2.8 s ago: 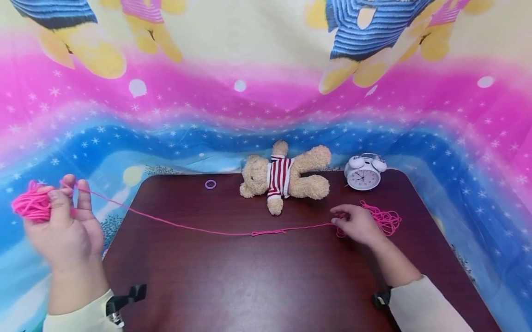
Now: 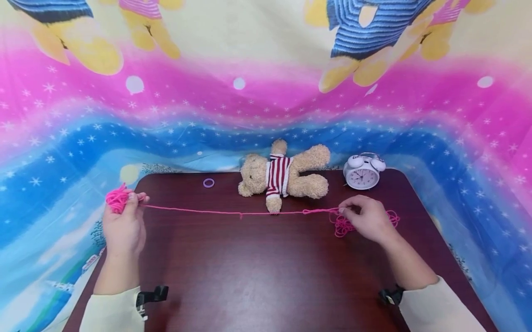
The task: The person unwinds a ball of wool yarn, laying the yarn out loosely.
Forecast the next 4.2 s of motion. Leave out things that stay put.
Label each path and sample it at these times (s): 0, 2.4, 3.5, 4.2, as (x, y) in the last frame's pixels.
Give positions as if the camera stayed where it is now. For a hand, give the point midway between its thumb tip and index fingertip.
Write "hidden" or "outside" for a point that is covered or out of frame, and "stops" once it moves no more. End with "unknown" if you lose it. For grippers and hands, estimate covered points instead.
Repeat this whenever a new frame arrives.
pink wool yarn: (118, 198) (83, 202) (128, 194) (152, 196)
left hand: (129, 187) (97, 189) (143, 186) (166, 190)

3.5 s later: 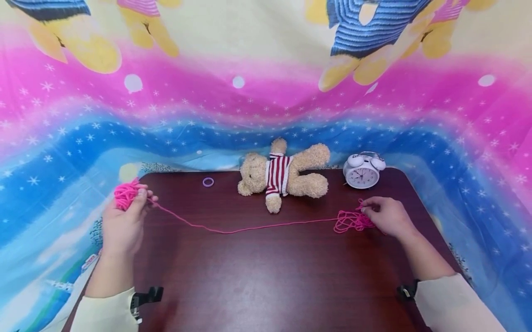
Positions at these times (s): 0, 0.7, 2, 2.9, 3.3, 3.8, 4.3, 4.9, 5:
pink wool yarn: (126, 194) (151, 196) (186, 202) (207, 205) (209, 205) (205, 205) (199, 204) (192, 204) (192, 205)
left hand: (141, 186) (165, 189) (200, 199) (220, 201) (221, 203) (217, 201) (211, 203) (203, 203) (202, 203)
right hand: (358, 207) (321, 213) (265, 219) (232, 220) (232, 220) (245, 213) (263, 204) (288, 196) (293, 195)

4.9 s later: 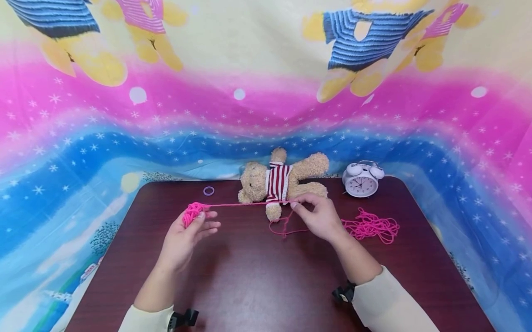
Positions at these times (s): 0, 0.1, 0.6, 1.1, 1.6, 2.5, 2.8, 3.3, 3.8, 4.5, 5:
pink wool yarn: (194, 212) (193, 213) (188, 215) (181, 216) (171, 217) (159, 219) (159, 219) (161, 219) (168, 219) (175, 219) (180, 218)
left hand: (204, 210) (203, 211) (199, 212) (193, 214) (184, 215) (173, 217) (173, 217) (173, 214) (181, 216) (188, 216) (191, 217)
right hand: (288, 203) (292, 203) (321, 198) (348, 200) (368, 200) (417, 202) (435, 205) (426, 207) (389, 211) (360, 213) (345, 212)

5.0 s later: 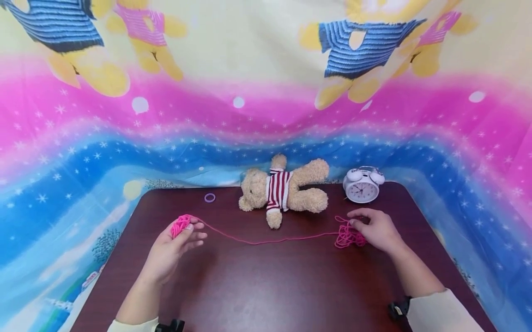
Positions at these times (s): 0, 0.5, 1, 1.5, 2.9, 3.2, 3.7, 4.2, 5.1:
pink wool yarn: (180, 224) (182, 224) (185, 225) (193, 225) (212, 225) (218, 225) (220, 227) (215, 229) (204, 230)
left hand: (192, 223) (193, 222) (197, 223) (204, 223) (222, 225) (227, 225) (228, 228) (226, 226) (215, 227)
right hand: (346, 217) (338, 217) (319, 220) (295, 223) (239, 231) (234, 227) (236, 227) (252, 219) (281, 207)

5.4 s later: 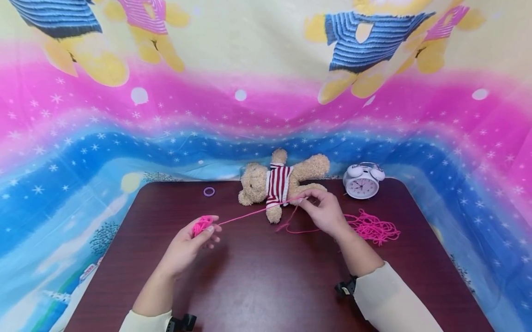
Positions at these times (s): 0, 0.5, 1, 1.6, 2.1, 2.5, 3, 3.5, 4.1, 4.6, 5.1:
pink wool yarn: (202, 225) (199, 225) (198, 226) (191, 227) (186, 229) (176, 231) (166, 233) (162, 232) (171, 231) (180, 230) (190, 227)
left hand: (213, 222) (210, 223) (208, 221) (202, 223) (196, 225) (188, 225) (177, 227) (175, 226) (185, 227) (194, 225) (203, 224)
right hand: (293, 199) (314, 195) (331, 190) (361, 190) (386, 193) (397, 195) (408, 197) (406, 203) (381, 213) (371, 216) (366, 212)

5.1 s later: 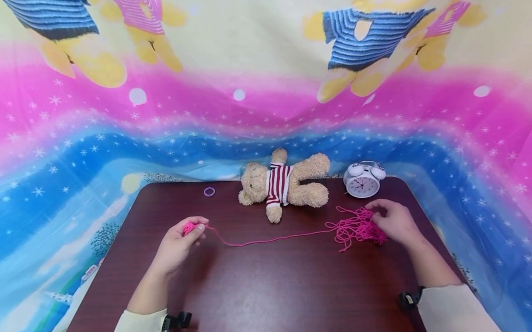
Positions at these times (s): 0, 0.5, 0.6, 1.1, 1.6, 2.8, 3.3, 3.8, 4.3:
pink wool yarn: (190, 228) (200, 226) (202, 226) (213, 224) (222, 223) (238, 223) (238, 222) (231, 222) (227, 223)
left hand: (203, 224) (213, 222) (215, 222) (223, 222) (231, 223) (246, 222) (245, 223) (240, 222) (236, 223)
right hand: (366, 211) (351, 211) (345, 212) (312, 215) (284, 220) (250, 228) (256, 223) (271, 214) (291, 205)

